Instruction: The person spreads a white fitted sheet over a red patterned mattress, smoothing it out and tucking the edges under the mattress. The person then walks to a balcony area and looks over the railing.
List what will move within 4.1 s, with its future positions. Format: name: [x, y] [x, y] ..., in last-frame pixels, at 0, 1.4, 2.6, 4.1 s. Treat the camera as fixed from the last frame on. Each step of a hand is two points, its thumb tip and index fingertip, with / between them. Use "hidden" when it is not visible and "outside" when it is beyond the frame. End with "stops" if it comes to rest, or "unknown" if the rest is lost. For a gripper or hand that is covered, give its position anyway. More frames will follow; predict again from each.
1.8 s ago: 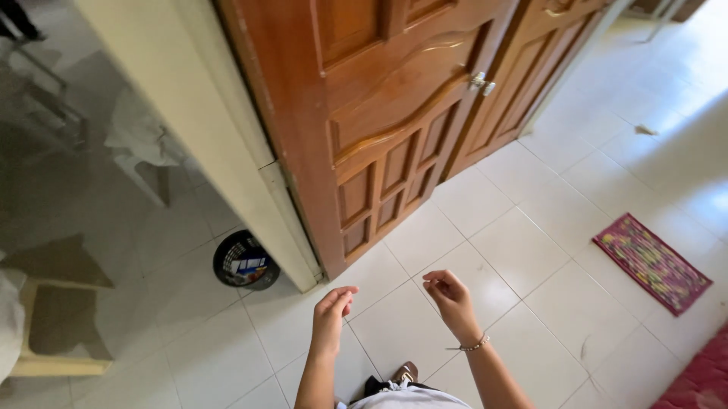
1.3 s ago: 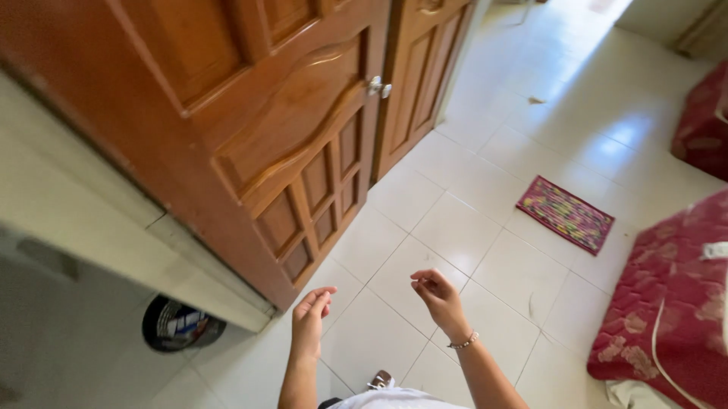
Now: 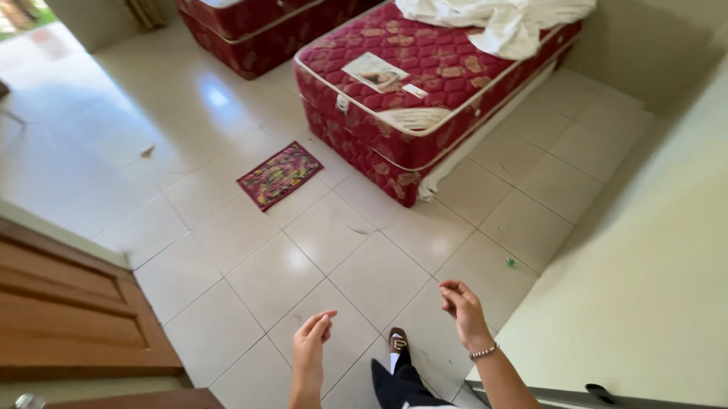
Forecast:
left hand: [324, 320]/[334, 316] [301, 129]/[308, 129] [198, 42]/[203, 43] outside
right hand: [444, 289]/[442, 287] [385, 119]/[382, 119] [256, 12]/[256, 7] outside

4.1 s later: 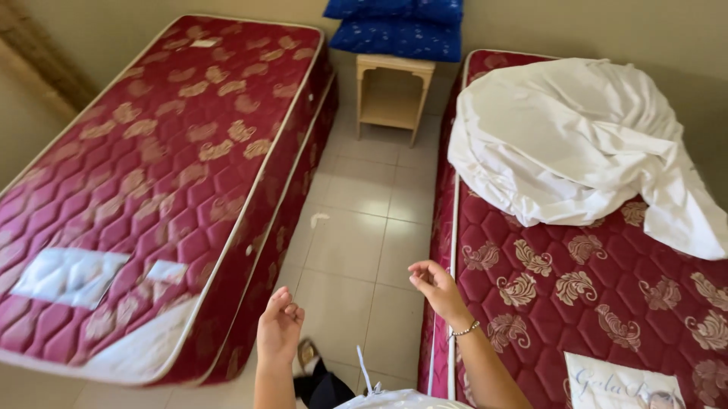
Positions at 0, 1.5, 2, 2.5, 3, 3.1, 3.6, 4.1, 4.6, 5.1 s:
white fitted sheet: [574, 136] [574, 136] [574, 136] [582, 133] [588, 159] [590, 174] [592, 180] [592, 176] [585, 123] [585, 150]
left hand: [283, 294]/[285, 288] [415, 74]/[421, 76] [449, 49]/[453, 52] [470, 48]/[474, 50] [481, 68]/[485, 70] [488, 69]/[492, 71] [490, 69]/[494, 71] [481, 62]/[485, 63] [486, 65]/[490, 66] [526, 95]/[518, 95]
right hand: [412, 278]/[410, 272] [475, 92]/[476, 96] [491, 62]/[491, 64] [502, 73]/[497, 66] [533, 98]/[531, 93] [543, 113]/[538, 110] [546, 105]/[555, 109] [550, 102]/[572, 100] [518, 51]/[519, 53] [478, 75]/[474, 73]

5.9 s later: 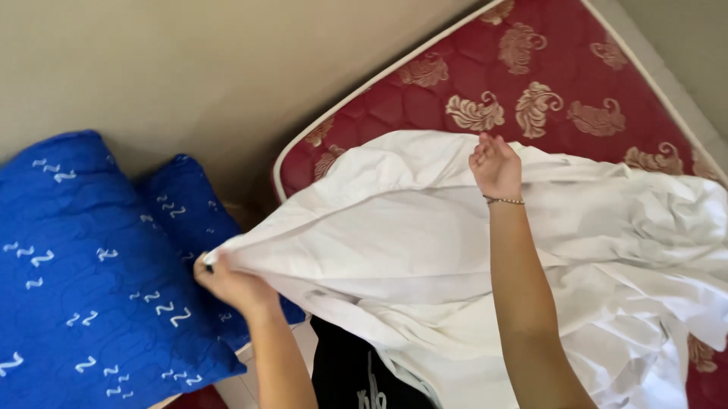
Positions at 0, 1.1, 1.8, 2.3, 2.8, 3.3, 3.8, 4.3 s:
white fitted sheet: [523, 261] [462, 251] [390, 225] [394, 223] [402, 228] [442, 240] [478, 253] [507, 299]
left hand: [220, 252]/[209, 250] [294, 245]/[258, 241] [232, 195]/[241, 189] [265, 164]/[272, 166] [290, 225]/[298, 220] [315, 262]/[321, 254] [344, 290]/[353, 282] [380, 380]/[391, 373]
right hand: [501, 136]/[489, 135] [392, 107]/[391, 111] [344, 93]/[338, 94] [342, 95]/[340, 96] [360, 90]/[354, 94] [381, 143]/[384, 137] [363, 262]/[370, 233] [371, 365]/[376, 335]

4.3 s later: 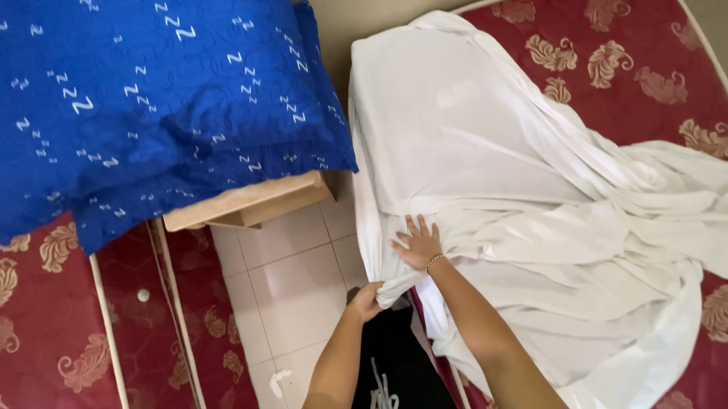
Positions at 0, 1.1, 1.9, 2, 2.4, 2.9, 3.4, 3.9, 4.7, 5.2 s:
white fitted sheet: [523, 216] [576, 288] outside outside outside outside outside outside outside outside
left hand: [386, 280]/[396, 278] [411, 327]/[402, 316] outside outside outside outside outside outside outside outside
right hand: [389, 243]/[397, 228] [500, 355]/[497, 360] outside outside outside outside outside outside outside outside

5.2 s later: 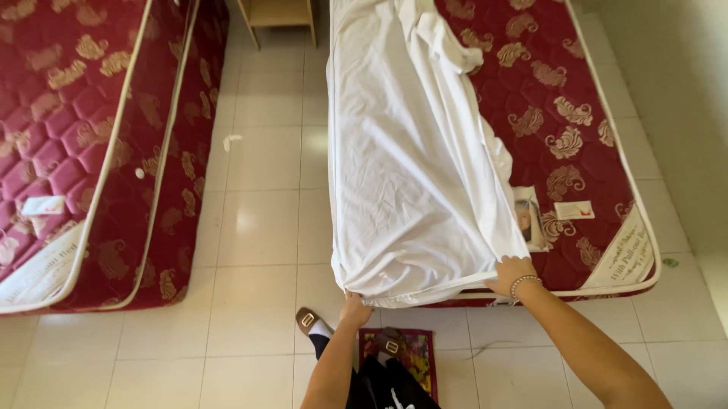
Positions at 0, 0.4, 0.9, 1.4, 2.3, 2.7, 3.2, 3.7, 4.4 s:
white fitted sheet: [409, 153] [423, 139] [388, 115] stops
left hand: [372, 308]/[356, 289] [408, 285]/[402, 280] [554, 231]/[560, 230] [673, 225]/[680, 229] outside outside outside outside [610, 71]/[604, 70]
right hand: [487, 281]/[501, 276] [512, 253]/[515, 249] [599, 260]/[592, 250] outside/[721, 339] outside outside outside outside [663, 15]/[655, 25]

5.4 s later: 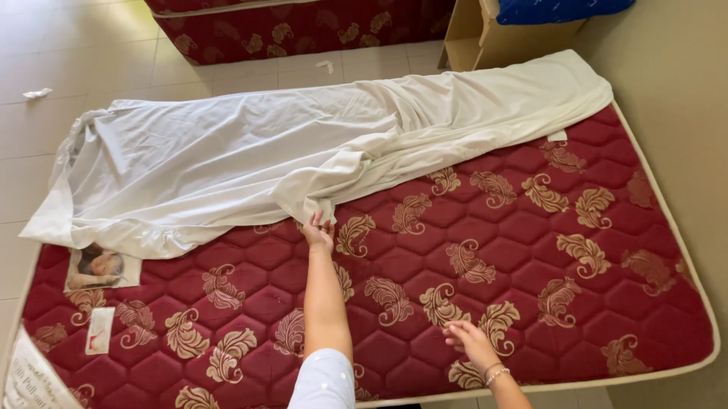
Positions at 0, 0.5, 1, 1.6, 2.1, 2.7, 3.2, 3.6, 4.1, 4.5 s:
white fitted sheet: [313, 142] [344, 172] [345, 186] [350, 195] [403, 223] [400, 212] [415, 211] [424, 219] [419, 229] [418, 224]
left hand: [310, 214]/[317, 209] [379, 325]/[375, 321] [420, 406]/[404, 386] outside outside outside/[693, 406] outside/[622, 396] [668, 358]/[675, 315] [625, 366]/[621, 354] [610, 381]/[599, 353]
right hand: [453, 325]/[445, 325] [433, 270]/[417, 280] [554, 271]/[542, 267] [611, 386]/[606, 385] outside [704, 344]/[688, 334] [716, 335]/[698, 316] [700, 332]/[682, 309] [656, 342]/[655, 321] [673, 334]/[664, 330]

